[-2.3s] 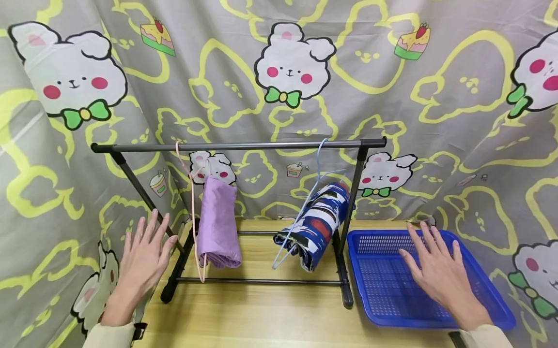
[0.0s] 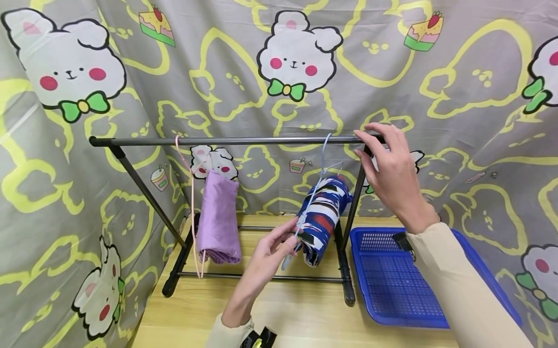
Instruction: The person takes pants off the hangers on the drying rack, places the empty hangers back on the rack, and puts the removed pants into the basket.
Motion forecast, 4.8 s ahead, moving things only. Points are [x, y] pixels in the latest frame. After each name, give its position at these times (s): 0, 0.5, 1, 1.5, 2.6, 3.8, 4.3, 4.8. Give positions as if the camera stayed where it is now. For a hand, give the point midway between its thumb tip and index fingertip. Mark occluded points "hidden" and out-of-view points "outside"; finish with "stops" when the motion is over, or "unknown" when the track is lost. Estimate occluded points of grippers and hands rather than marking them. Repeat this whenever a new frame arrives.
blue, white and red patterned pants: [322, 218] [324, 218] [325, 218] [324, 216] [304, 217] [295, 270] [301, 287] [304, 291]
light blue hanger: [315, 196] [316, 193] [318, 193] [315, 192] [290, 187] [288, 231] [295, 251] [299, 257]
left hand: [296, 230] [308, 225] [315, 229] [302, 226] [267, 229] [244, 271] [246, 280] [247, 283]
right hand: [358, 141] [354, 138] [356, 137] [355, 137] [356, 134] [355, 135] [357, 140] [376, 180]

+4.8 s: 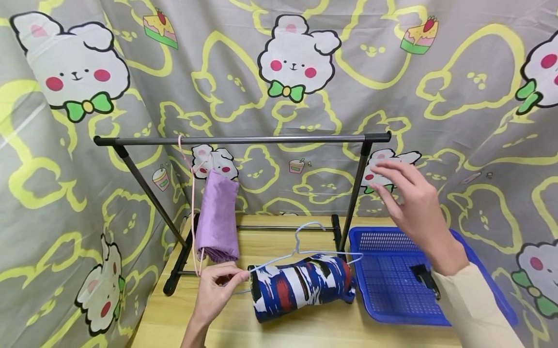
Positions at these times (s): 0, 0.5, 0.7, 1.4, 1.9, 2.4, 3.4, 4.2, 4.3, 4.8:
blue, white and red patterned pants: [303, 286] [304, 286] [304, 283] [302, 284] [302, 286] [300, 289] [299, 292] [294, 298] [294, 298] [299, 298]
light blue hanger: [298, 252] [298, 250] [297, 249] [299, 249] [303, 250] [304, 251] [301, 252] [312, 263] [311, 261] [304, 255]
left hand: [247, 279] [247, 277] [248, 275] [248, 274] [251, 276] [252, 275] [256, 281] [266, 290] [267, 290] [262, 287]
right hand: [372, 178] [378, 221] [378, 238] [348, 279] [329, 283] [325, 285] [330, 285] [323, 289] [324, 289] [334, 293]

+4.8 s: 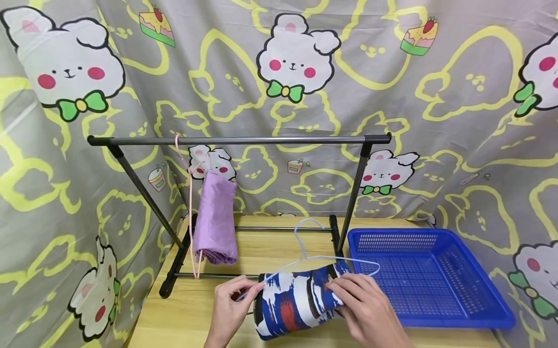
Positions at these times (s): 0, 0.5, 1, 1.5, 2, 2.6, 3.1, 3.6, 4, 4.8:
blue, white and red patterned pants: [299, 302] [307, 300] [325, 291] [326, 300] [327, 303] [327, 301] [332, 294] [345, 292] [355, 294] [356, 310]
light blue hanger: [303, 257] [285, 236] [278, 210] [277, 188] [278, 182] [279, 184] [275, 191] stops
left hand: [261, 290] [251, 281] [252, 265] [258, 241] [266, 226] [272, 228] [277, 239] [318, 266] [350, 298] [333, 302]
right hand: [335, 296] [350, 298] [365, 295] [364, 304] [366, 310] [365, 307] [369, 299] [382, 295] [385, 293] [371, 307]

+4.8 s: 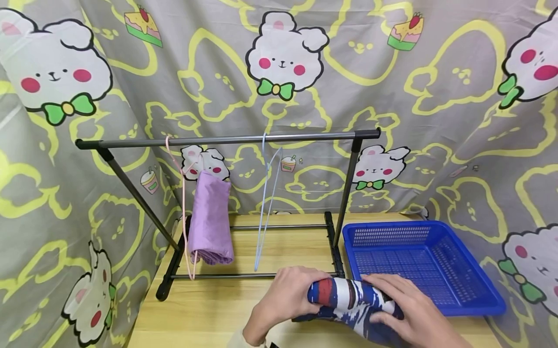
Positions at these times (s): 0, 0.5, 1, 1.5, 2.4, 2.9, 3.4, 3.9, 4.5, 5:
blue, white and red patterned pants: [351, 304] [354, 308] [388, 280] [413, 251] [393, 263] [395, 278] [394, 282] [392, 283] [382, 286] [382, 286]
left hand: [329, 298] [334, 305] [364, 283] [391, 263] [383, 279] [383, 300] [383, 306] [362, 289] [324, 272] [266, 252]
right hand: [366, 301] [373, 310] [409, 286] [438, 259] [424, 268] [419, 291] [410, 289] [392, 260] [372, 228] [353, 187]

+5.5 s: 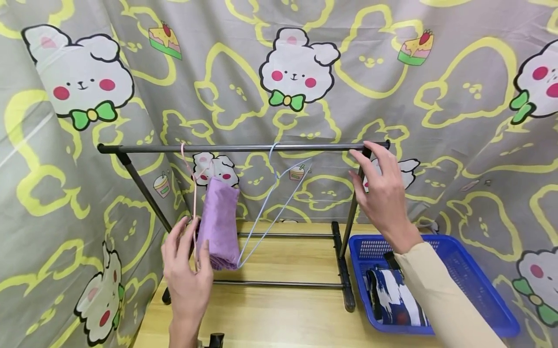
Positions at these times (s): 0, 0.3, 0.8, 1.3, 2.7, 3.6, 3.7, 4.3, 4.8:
purple pants: [219, 224] [219, 224] [219, 224] [218, 222] [216, 227] [218, 245] [218, 247] [240, 266] [257, 281]
pink hanger: [195, 204] [195, 204] [195, 203] [193, 202] [187, 198] [192, 208] [195, 210] [225, 219] [248, 235]
left hand: [200, 232] [190, 231] [196, 238] [190, 240] [178, 238] [167, 260] [168, 263] [186, 280] [203, 290]
right hand: [355, 160] [345, 151] [341, 145] stops

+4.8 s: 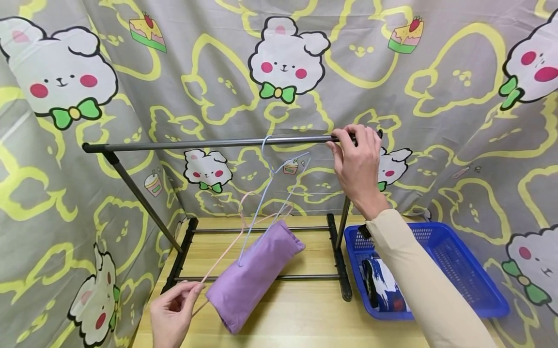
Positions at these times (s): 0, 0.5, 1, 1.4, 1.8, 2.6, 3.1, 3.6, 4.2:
purple pants: [254, 276] [266, 284] [277, 290] [289, 291] [293, 289] [294, 297] [293, 298] [292, 298] [288, 302]
pink hanger: [242, 231] [262, 235] [278, 240] [290, 243] [296, 243] [307, 251] [306, 250] [300, 252] [297, 260]
left hand: [198, 288] [210, 291] [222, 289] [230, 286] [235, 283] [244, 282] [247, 276] [252, 274] [249, 279]
right hand: [331, 136] [334, 136] [349, 153] [368, 201] [363, 241] [322, 273] [325, 277] stops

